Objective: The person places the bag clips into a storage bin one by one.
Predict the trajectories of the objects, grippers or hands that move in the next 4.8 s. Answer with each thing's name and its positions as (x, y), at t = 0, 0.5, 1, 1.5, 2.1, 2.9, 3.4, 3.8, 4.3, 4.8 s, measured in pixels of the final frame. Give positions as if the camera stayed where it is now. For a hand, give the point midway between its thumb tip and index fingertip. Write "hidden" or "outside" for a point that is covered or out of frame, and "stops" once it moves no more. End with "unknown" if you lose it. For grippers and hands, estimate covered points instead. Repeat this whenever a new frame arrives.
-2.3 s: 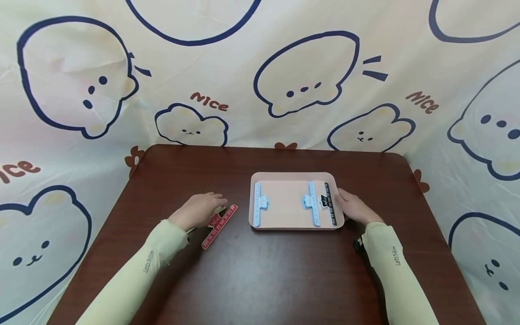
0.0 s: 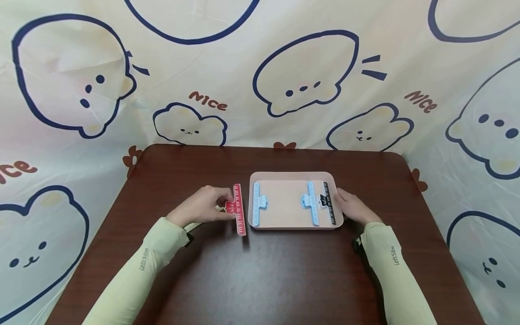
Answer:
red bag clip: (238, 209) (245, 211) (253, 207) (261, 205) (274, 198) (288, 194) (292, 197) (295, 199) stops
left hand: (228, 212) (237, 213) (246, 208) (253, 206) (266, 201) (280, 197) (283, 201) (286, 202) stops

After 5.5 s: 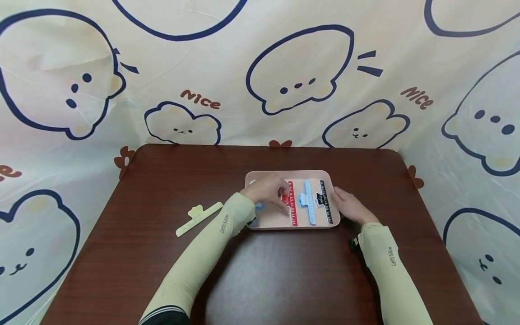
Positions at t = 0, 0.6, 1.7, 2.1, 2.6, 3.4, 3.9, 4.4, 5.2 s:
left hand: (281, 206) (283, 207) (284, 206) (285, 206) (285, 206) (281, 196) (255, 186) (221, 194) (190, 208)

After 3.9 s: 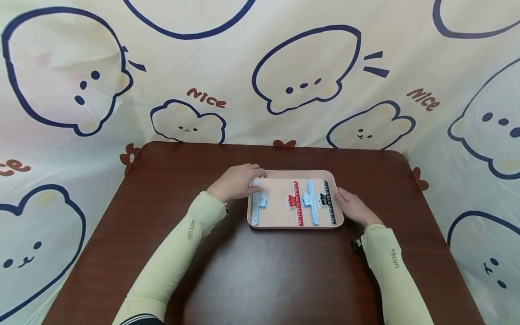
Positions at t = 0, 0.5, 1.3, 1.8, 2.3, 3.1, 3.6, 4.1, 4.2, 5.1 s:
pale yellow-green bag clip: (202, 215) (202, 215) (202, 215) (202, 213) (209, 212) (211, 211) (213, 208) (216, 206) (216, 204) (223, 202)
left hand: (259, 185) (225, 193) (194, 206) (193, 208) (200, 210) (202, 210) (204, 210) (207, 208) (208, 206) (214, 204)

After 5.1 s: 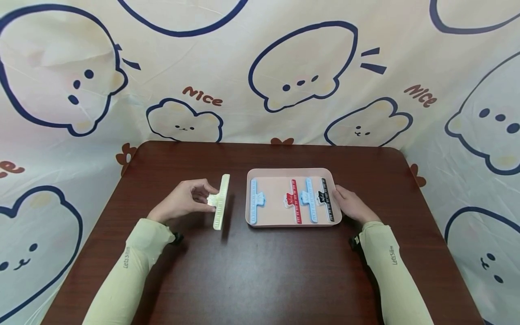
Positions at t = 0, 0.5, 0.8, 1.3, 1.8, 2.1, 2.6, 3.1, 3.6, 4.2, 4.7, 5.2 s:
pale yellow-green bag clip: (220, 201) (233, 200) (245, 199) (262, 192) (271, 196) (275, 198) (279, 200) stops
left hand: (211, 204) (221, 204) (234, 201) (252, 194) (263, 196) (267, 197) (273, 198) (272, 201) stops

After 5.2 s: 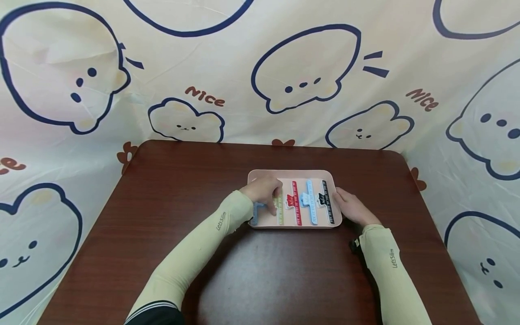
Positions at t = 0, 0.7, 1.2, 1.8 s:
left hand: (271, 205) (272, 206) (272, 199) (253, 186)

